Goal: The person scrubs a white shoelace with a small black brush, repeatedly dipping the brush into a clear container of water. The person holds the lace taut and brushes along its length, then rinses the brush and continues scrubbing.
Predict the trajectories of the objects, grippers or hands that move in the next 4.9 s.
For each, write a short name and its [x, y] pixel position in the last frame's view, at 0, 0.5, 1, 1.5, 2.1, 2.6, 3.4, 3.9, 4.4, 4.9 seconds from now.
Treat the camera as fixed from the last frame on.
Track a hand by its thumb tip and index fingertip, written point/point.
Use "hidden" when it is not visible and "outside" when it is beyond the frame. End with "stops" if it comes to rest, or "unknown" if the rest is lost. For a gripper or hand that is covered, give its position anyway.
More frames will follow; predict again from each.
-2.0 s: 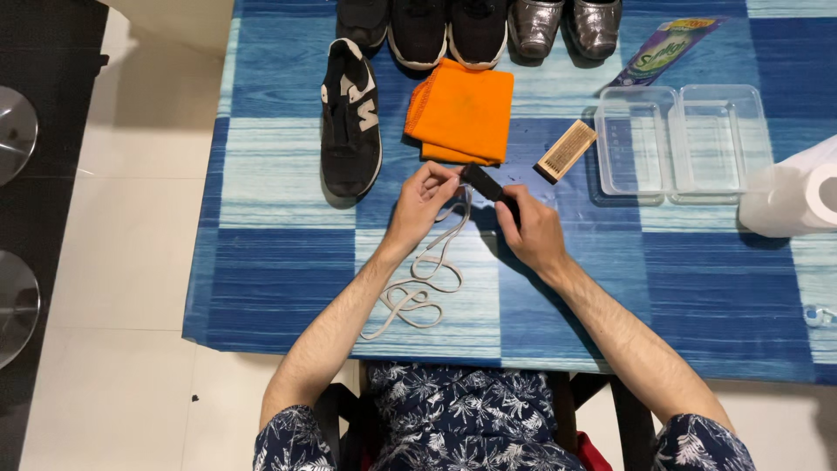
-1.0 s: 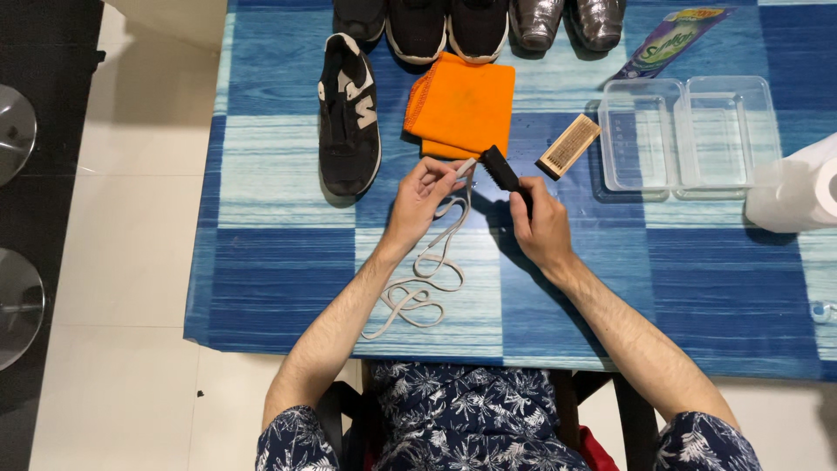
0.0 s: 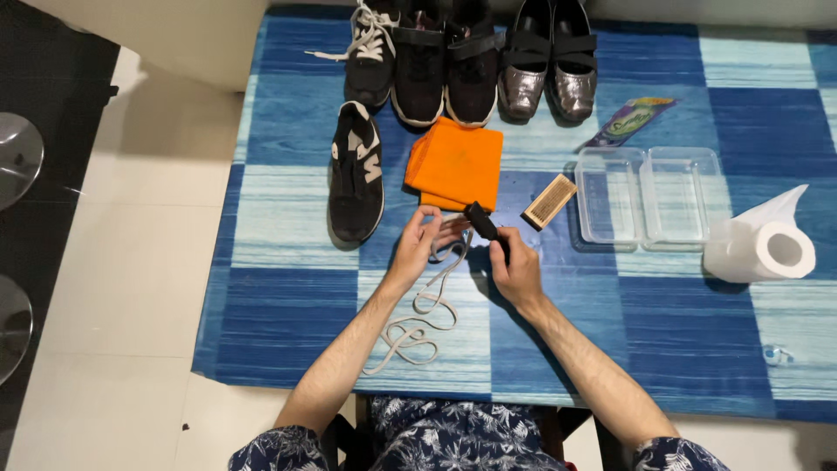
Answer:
left hand: [439, 216]/[443, 211] [444, 222]/[443, 219] [450, 227]/[458, 217] [449, 225]/[452, 207] [451, 227]/[454, 208] [452, 228]/[454, 208] [448, 224]/[452, 213] [449, 233]/[455, 232] [447, 226]/[452, 216] [448, 224]/[455, 210]

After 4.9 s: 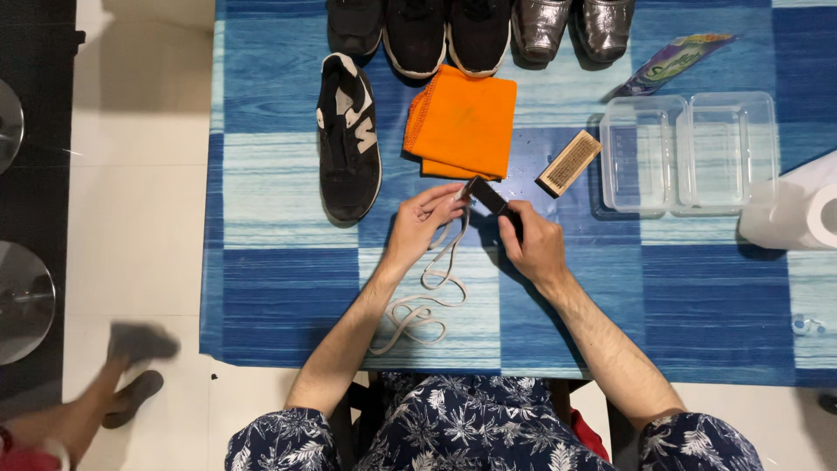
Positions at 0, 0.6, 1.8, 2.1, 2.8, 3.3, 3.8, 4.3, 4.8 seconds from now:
left hand: [453, 201]/[460, 184] [453, 201]/[459, 183] [454, 203]/[460, 190] [453, 201]/[459, 185] [454, 200]/[460, 187] [457, 201]/[462, 193] [455, 203]/[454, 198] stops
right hand: [502, 218]/[507, 209] [504, 217]/[508, 208] [496, 222]/[500, 214] [492, 223]/[497, 215] [497, 222]/[502, 213] [502, 219]/[505, 211] [506, 219]/[507, 213] [491, 213]/[487, 208] [486, 211]/[488, 203]

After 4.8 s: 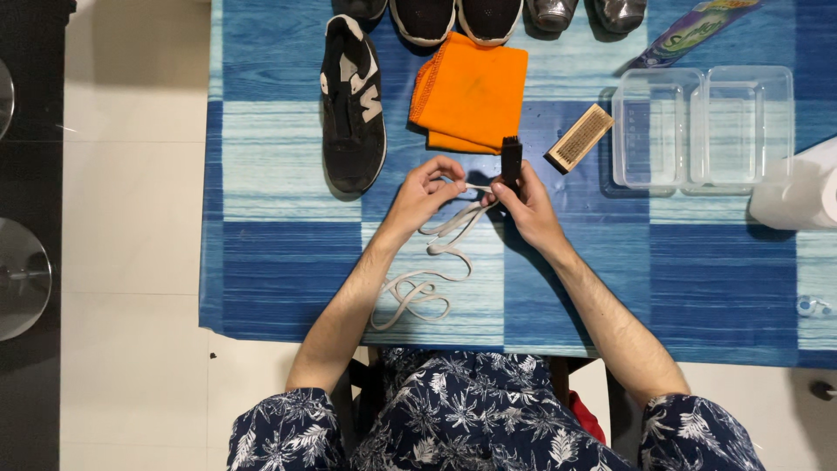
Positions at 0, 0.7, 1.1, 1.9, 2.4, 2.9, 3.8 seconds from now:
small black brush: [511, 162] [549, 155] [525, 154] [506, 174] [489, 178] [485, 184] [502, 172]
white shoelace: [441, 249] [463, 272] stops
left hand: [466, 184]/[464, 172] [470, 190]/[474, 170] [472, 192]/[477, 186] [461, 174]/[469, 164] [458, 172]/[464, 158] [455, 169]/[462, 153] [462, 179]/[467, 167]
right hand: [493, 185]/[495, 177] [523, 161]/[524, 166] [513, 174]/[510, 171] [505, 191]/[511, 204] [493, 199]/[502, 193] [493, 200]/[503, 193] [510, 189]/[515, 196]

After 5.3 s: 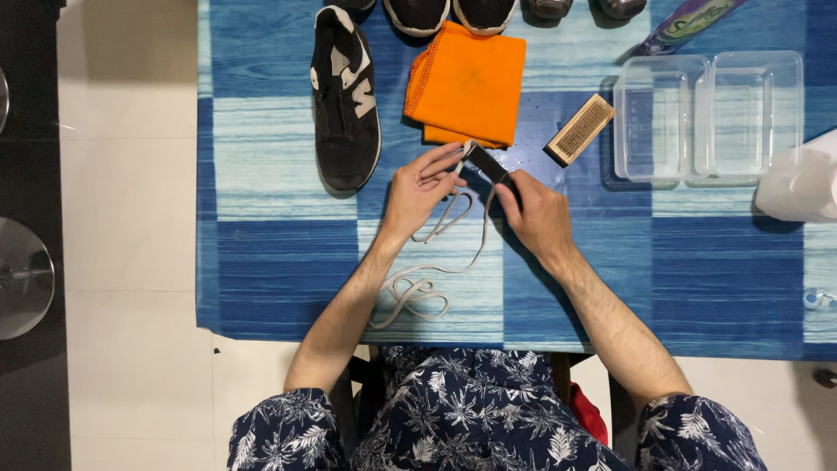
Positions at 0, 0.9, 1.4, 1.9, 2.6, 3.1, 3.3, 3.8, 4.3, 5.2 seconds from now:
small black brush: [490, 167] [500, 163] [500, 162] [504, 161] [482, 182] [491, 169] [493, 171] [484, 183] [490, 172] [498, 170]
left hand: [455, 177]/[457, 144] [457, 170]/[458, 149] [453, 167]/[454, 152] [452, 181]/[450, 167] [458, 177]/[466, 159] [463, 177]/[469, 156] [460, 174]/[468, 159] [458, 174]/[463, 162] [462, 176]/[469, 157] [462, 181]/[461, 177]

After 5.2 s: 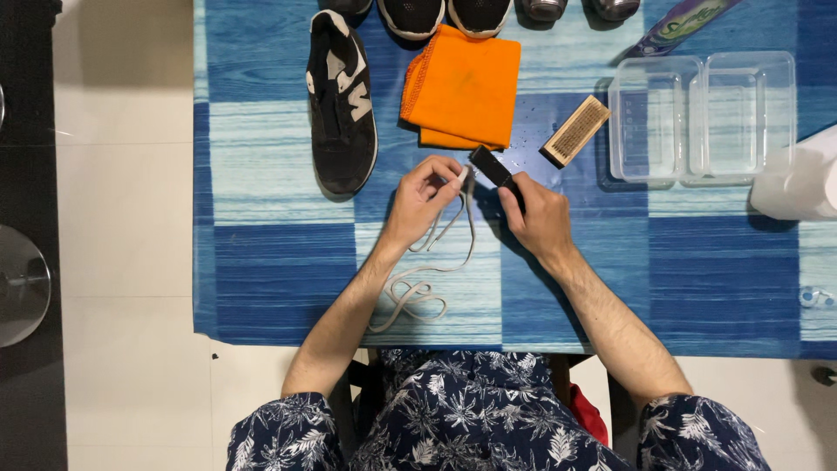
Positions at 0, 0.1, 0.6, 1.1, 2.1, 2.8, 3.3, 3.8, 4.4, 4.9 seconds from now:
small black brush: [494, 170] [495, 176] [486, 172] [489, 172] [500, 168] [487, 183] [485, 186] [486, 173] [484, 175] [494, 172]
left hand: [459, 181]/[457, 178] [459, 180]/[457, 178] [456, 177]/[453, 175] [454, 177]/[451, 176] [453, 175]/[450, 173] [449, 173]/[449, 160] [453, 181]/[456, 169] [455, 181]/[453, 170] [454, 185]/[452, 178] [454, 184]/[452, 180]

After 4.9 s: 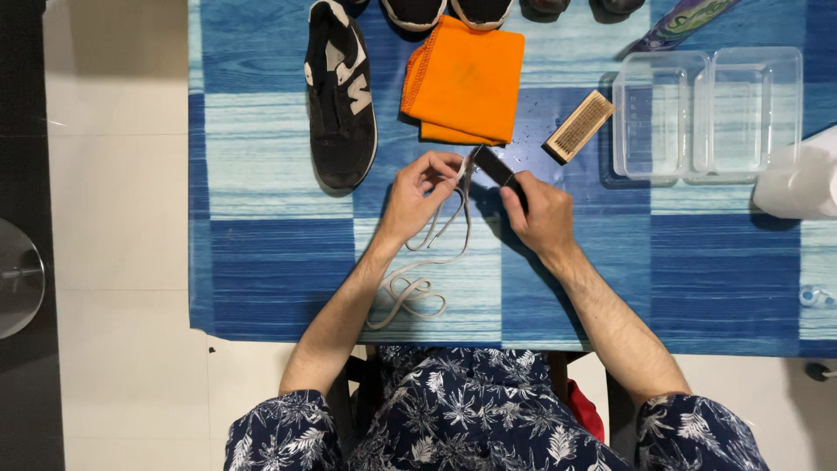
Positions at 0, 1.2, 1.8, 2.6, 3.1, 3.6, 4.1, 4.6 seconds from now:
white shoelace: [460, 254] [460, 254] [461, 266] [450, 247] [444, 246] stops

